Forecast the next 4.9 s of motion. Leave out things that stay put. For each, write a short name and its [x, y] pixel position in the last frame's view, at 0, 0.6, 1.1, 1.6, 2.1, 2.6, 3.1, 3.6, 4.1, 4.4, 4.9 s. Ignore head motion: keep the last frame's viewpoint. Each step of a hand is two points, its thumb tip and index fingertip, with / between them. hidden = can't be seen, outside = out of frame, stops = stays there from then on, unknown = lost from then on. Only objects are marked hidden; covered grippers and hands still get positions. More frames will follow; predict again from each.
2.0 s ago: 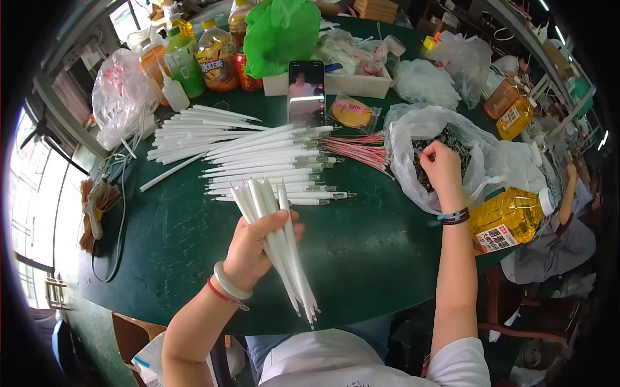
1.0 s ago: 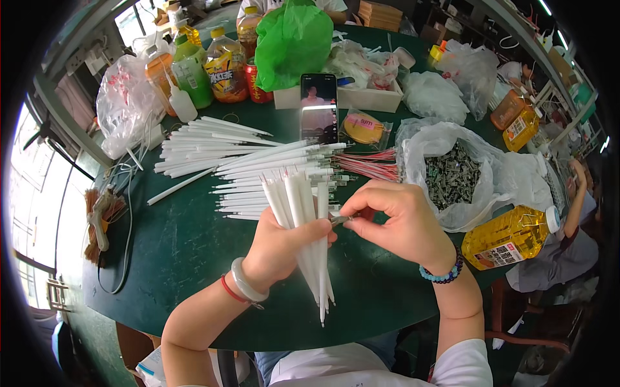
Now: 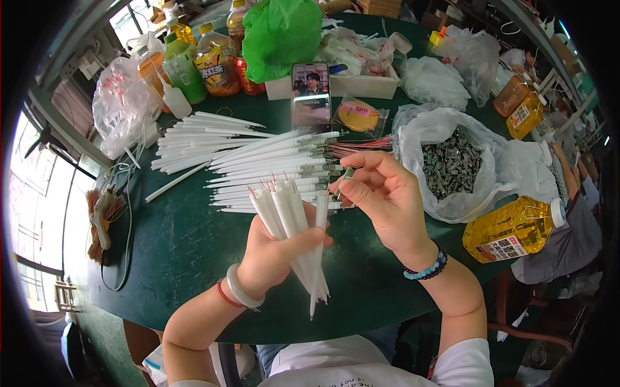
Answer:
bundle of white plastic tubes: [294, 237] [288, 228] [289, 228] [286, 230] [281, 227] [286, 229] [283, 234] [284, 236] [284, 239] [277, 231] [267, 207]
small green circuit board: [345, 180] [352, 177] [347, 178] [351, 186] [362, 177] [353, 183] [351, 188] [348, 194] [346, 207] stops
white tapered plastic tube: [318, 247] [318, 243] [319, 247] [315, 248] [311, 244] [314, 249] [312, 250] [313, 226] [298, 214] [291, 208] [291, 208]
left hand: [320, 233]/[318, 214] [322, 242]/[313, 217] [324, 246]/[317, 224] [322, 245]/[314, 230] [319, 240]/[309, 224] [324, 246]/[316, 226] [320, 247]/[312, 233] [316, 247]/[303, 220] [300, 250]/[304, 227] [289, 239]/[304, 227] [290, 229]/[282, 212]
right hand: [346, 186]/[343, 164] [353, 194]/[356, 161] [346, 197]/[349, 163] [349, 203]/[350, 169] [360, 193]/[360, 162] [349, 200]/[351, 169] [350, 211]/[346, 174] [333, 233]/[349, 189] [392, 178]/[406, 134] [443, 164]/[445, 157] [445, 149]/[451, 149]

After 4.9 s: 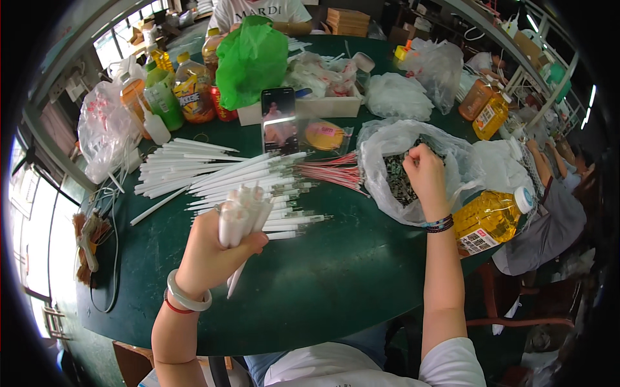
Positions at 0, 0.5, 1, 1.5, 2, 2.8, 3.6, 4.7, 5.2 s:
bundle of white plastic tubes: [242, 223] [255, 240] [237, 222] [235, 227] [240, 231] [242, 235] [241, 238] [248, 258] [248, 247]
small green circuit board: hidden [331, 182] [296, 209] [295, 221] [306, 191] [300, 196] [303, 194] [304, 212] [312, 219]
white tapered plastic tube: hidden [273, 244] [262, 228] [265, 237] [269, 247] [271, 248] [270, 254] [274, 237] [260, 223]
left hand: [264, 241]/[256, 227] [281, 237]/[278, 220] [275, 228]/[262, 212] [275, 237]/[260, 217] [284, 248]/[268, 228] [275, 246]/[270, 229] [280, 249]/[272, 231] [278, 253]/[266, 235] [259, 253]/[270, 241]
right hand: [408, 158]/[414, 158] [334, 188]/[327, 161] [292, 217]/[300, 202] [286, 236]/[291, 211] [304, 202]/[306, 173] [298, 207]/[295, 181] [304, 201]/[302, 176] [296, 242]/[300, 205] [404, 174]/[410, 169]

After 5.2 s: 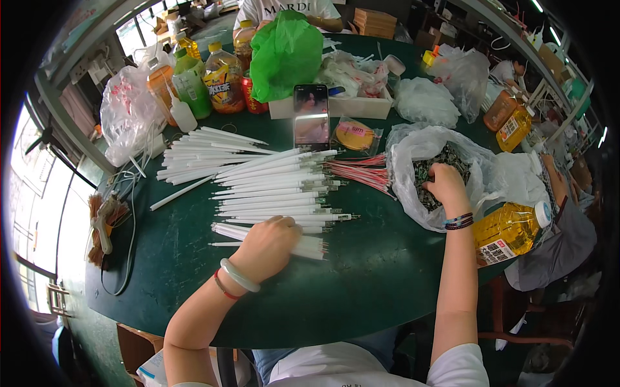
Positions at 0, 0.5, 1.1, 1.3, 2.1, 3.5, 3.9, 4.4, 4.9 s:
bundle of white plastic tubes: [271, 240] [277, 229] [264, 225] [271, 231] [270, 225] [270, 227] [268, 225] [268, 225] [270, 231]
small green circuit board: hidden hidden [442, 155] [401, 157] [313, 207] [328, 197] [333, 193] [341, 185] [337, 190]
white tapered plastic tube: hidden hidden [280, 227] [287, 234] [287, 228] [290, 233] [288, 233] [292, 238] [291, 248]
left hand: [282, 247]/[294, 236] [277, 240]/[284, 216] [292, 223]/[291, 209] [298, 228]/[297, 211] [300, 226]/[295, 207] [298, 230]/[296, 219] [295, 227]/[295, 217] [295, 231]/[298, 219] [293, 233]/[299, 219]
right hand: [428, 179]/[434, 174] [427, 181]/[431, 176] [440, 163]/[442, 158] [395, 166]/[395, 157] [317, 216]/[315, 193] [326, 206]/[326, 185] [330, 203]/[328, 182] [338, 194]/[338, 171] [334, 199]/[333, 176]

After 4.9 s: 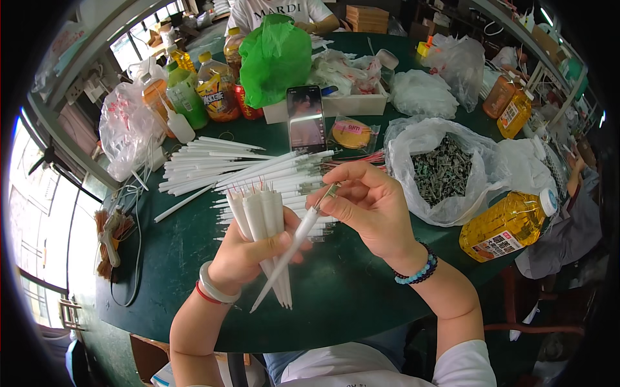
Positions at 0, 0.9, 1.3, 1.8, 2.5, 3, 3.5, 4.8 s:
small green circuit board: [329, 193] [330, 195] [335, 186] [343, 185] [335, 188] [332, 192] [330, 195] [324, 203]
white tapered plastic tube: [289, 253] [290, 253] [290, 251] [287, 248] [291, 251] [291, 251] [293, 252] [293, 240]
left hand: [290, 238]/[296, 224] [301, 241]/[297, 227] [301, 241]/[297, 226] [295, 237]/[289, 221] [303, 243]/[300, 228] [302, 242]/[299, 228] [304, 244]/[301, 231] [300, 246]/[294, 235]
right hand: [327, 202]/[325, 179] [326, 203]/[326, 181] [336, 188]/[332, 171] [338, 196]/[335, 176] [332, 198]/[327, 178] [328, 201]/[325, 181] [323, 207]/[325, 185] [322, 221]/[319, 189]

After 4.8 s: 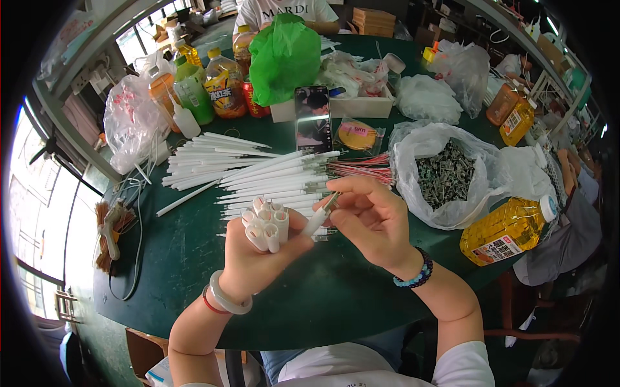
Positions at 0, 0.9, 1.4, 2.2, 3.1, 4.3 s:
bundle of white plastic tubes: [266, 229] [281, 239] [288, 260] [283, 274] [296, 254] [263, 240]
small green circuit board: [331, 201] [341, 218] [351, 230] [356, 245] [341, 217] [300, 218]
white tapered plastic tube: [301, 237] [300, 220] [300, 237] [288, 248] [304, 230] [288, 259]
left hand: [307, 243]/[302, 232] [290, 245]/[296, 236] [316, 256]/[307, 244] [314, 272]/[311, 264] [316, 242]/[303, 235] [298, 248]/[294, 202]
right hand: [331, 218]/[330, 187] [412, 168]/[418, 142] [364, 223]/[334, 211] [369, 239]/[335, 235] [334, 236]/[334, 216] [313, 224]/[307, 216]

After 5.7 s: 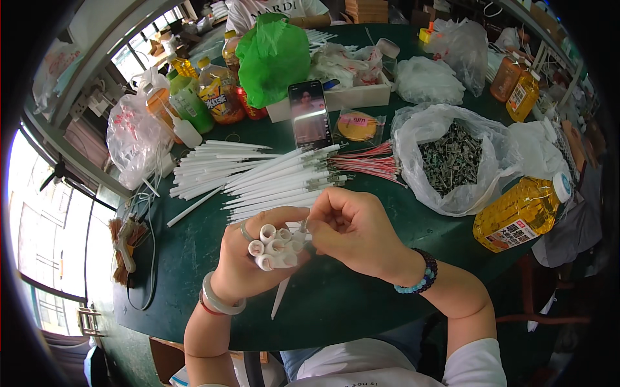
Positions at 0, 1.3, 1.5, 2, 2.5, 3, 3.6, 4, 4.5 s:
bundle of white plastic tubes: [274, 248] [279, 245] [279, 249] [282, 233] [270, 227] [271, 232] [273, 231] [270, 231] [271, 236]
small green circuit board: [308, 226] [352, 212] [352, 212] [352, 212] hidden hidden hidden hidden hidden
small green circuit board: hidden hidden hidden hidden [313, 193] [310, 216] [336, 179] [329, 184] [330, 188]
white tapered plastic tube: [289, 269] [294, 219] [294, 219] hidden hidden hidden hidden hidden hidden
left hand: [306, 258]/[302, 216] [292, 261]/[291, 239] [298, 255]/[304, 241] [284, 244]/[286, 222] [296, 224]/[293, 212] [300, 235]/[295, 218] [303, 234]/[297, 219] [309, 240]/[303, 224] [312, 247]/[303, 226]
right hand: [308, 230]/[313, 229] [402, 164]/[404, 153] [435, 161]/[440, 159] [447, 150]/[448, 143] [322, 209]/[317, 191] [310, 224]/[309, 209] [329, 196]/[326, 172] [325, 195]/[324, 173] [323, 203]/[324, 181]

